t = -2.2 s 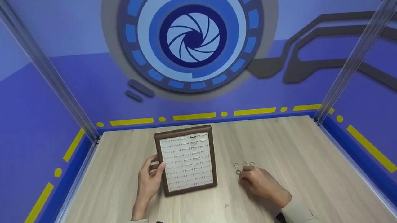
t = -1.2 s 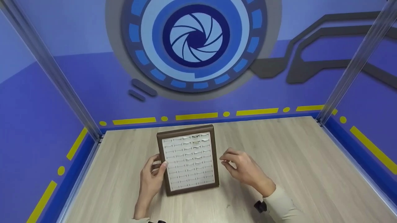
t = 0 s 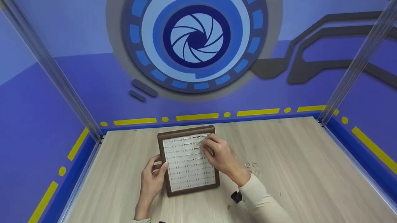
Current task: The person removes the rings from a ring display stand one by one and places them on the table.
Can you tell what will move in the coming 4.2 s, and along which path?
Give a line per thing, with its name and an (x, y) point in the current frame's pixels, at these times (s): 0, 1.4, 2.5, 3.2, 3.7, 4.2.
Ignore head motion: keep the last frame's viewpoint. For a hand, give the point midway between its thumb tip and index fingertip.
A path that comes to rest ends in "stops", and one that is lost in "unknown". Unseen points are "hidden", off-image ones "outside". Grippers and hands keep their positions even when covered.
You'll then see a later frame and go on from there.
gold ring: (197, 144) (197, 144) (196, 145) (204, 149) (214, 153) (229, 157)
right hand: (203, 148) (200, 145) (201, 148) (209, 152) (218, 157) (233, 163)

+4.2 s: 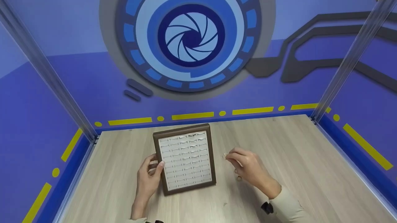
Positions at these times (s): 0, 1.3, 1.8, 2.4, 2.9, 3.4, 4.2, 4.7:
gold ring: (225, 155) (245, 173) (246, 178) (246, 179) (246, 178) (246, 178) (246, 179) hidden
right hand: (228, 160) (248, 177) (249, 181) (249, 182) (250, 180) (244, 173) (225, 155) (214, 149)

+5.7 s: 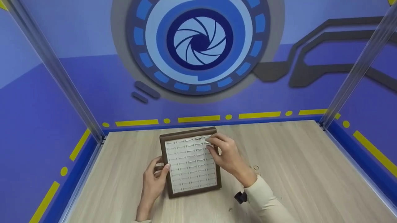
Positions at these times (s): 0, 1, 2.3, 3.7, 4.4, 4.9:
dark patterned metal ring: (198, 139) (197, 138) (198, 140) (208, 144) (224, 150) (231, 155)
right hand: (209, 146) (199, 141) (201, 143) (213, 149) (227, 155) (235, 162)

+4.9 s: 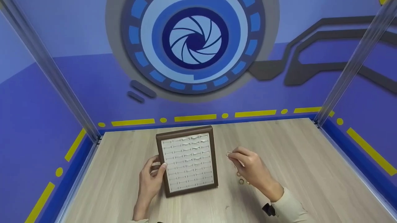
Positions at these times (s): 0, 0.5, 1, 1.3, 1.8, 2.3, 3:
dark patterned metal ring: (228, 153) (237, 158) (248, 164) (252, 168) (256, 174) (256, 179) (256, 180)
right hand: (232, 160) (239, 164) (251, 170) (254, 173) (258, 179) (258, 182) (257, 183)

